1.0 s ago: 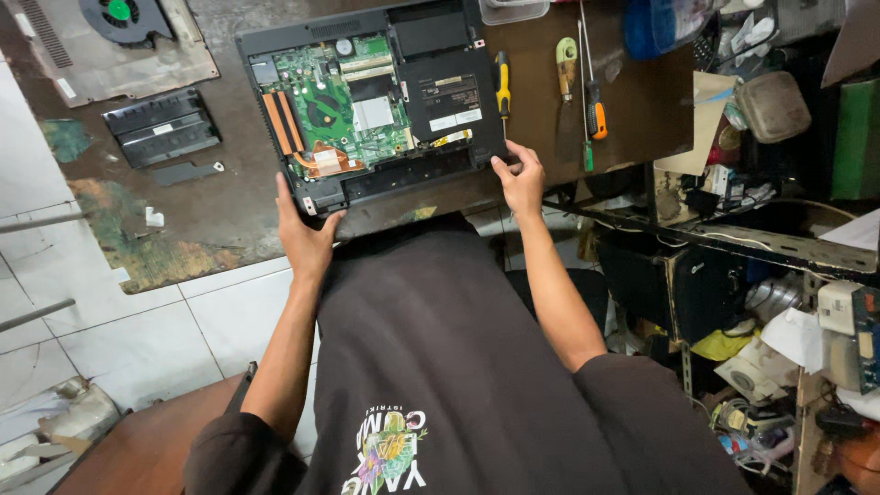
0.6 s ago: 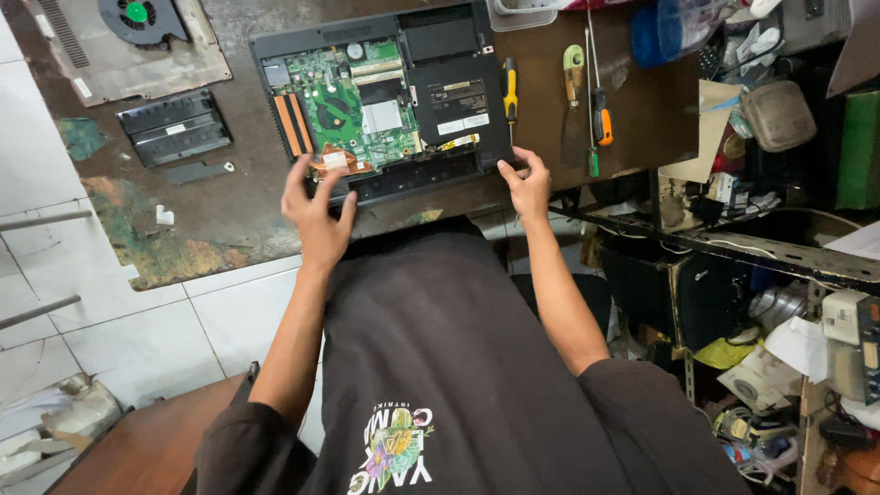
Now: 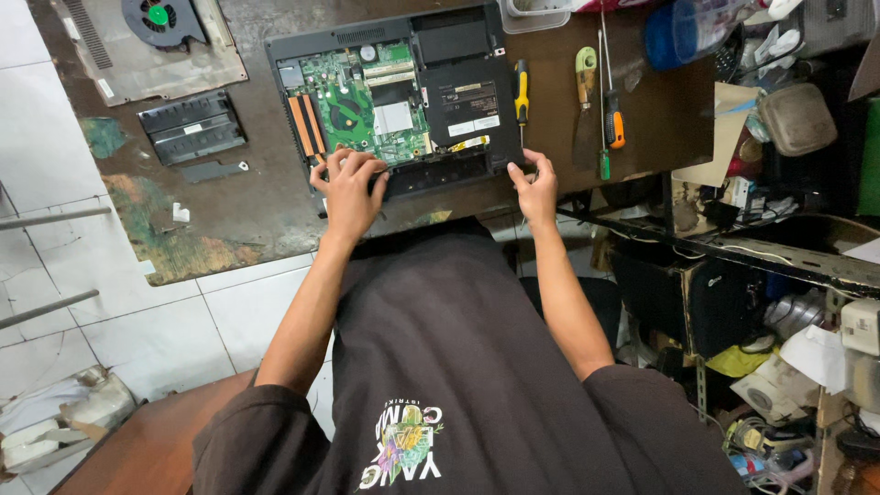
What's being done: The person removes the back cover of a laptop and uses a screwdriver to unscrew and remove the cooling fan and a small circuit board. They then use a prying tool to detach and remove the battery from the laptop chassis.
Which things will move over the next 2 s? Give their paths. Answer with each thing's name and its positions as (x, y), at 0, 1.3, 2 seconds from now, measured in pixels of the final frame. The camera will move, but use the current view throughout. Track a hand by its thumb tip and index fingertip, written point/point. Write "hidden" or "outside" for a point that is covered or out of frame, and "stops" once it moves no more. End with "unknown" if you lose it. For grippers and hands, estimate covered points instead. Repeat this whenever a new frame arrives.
left hand: (386, 178)/(384, 173) (394, 183)/(388, 154) (426, 171)/(427, 149)
right hand: (512, 166)/(524, 152) (513, 167)/(523, 152) (509, 155)/(516, 132)

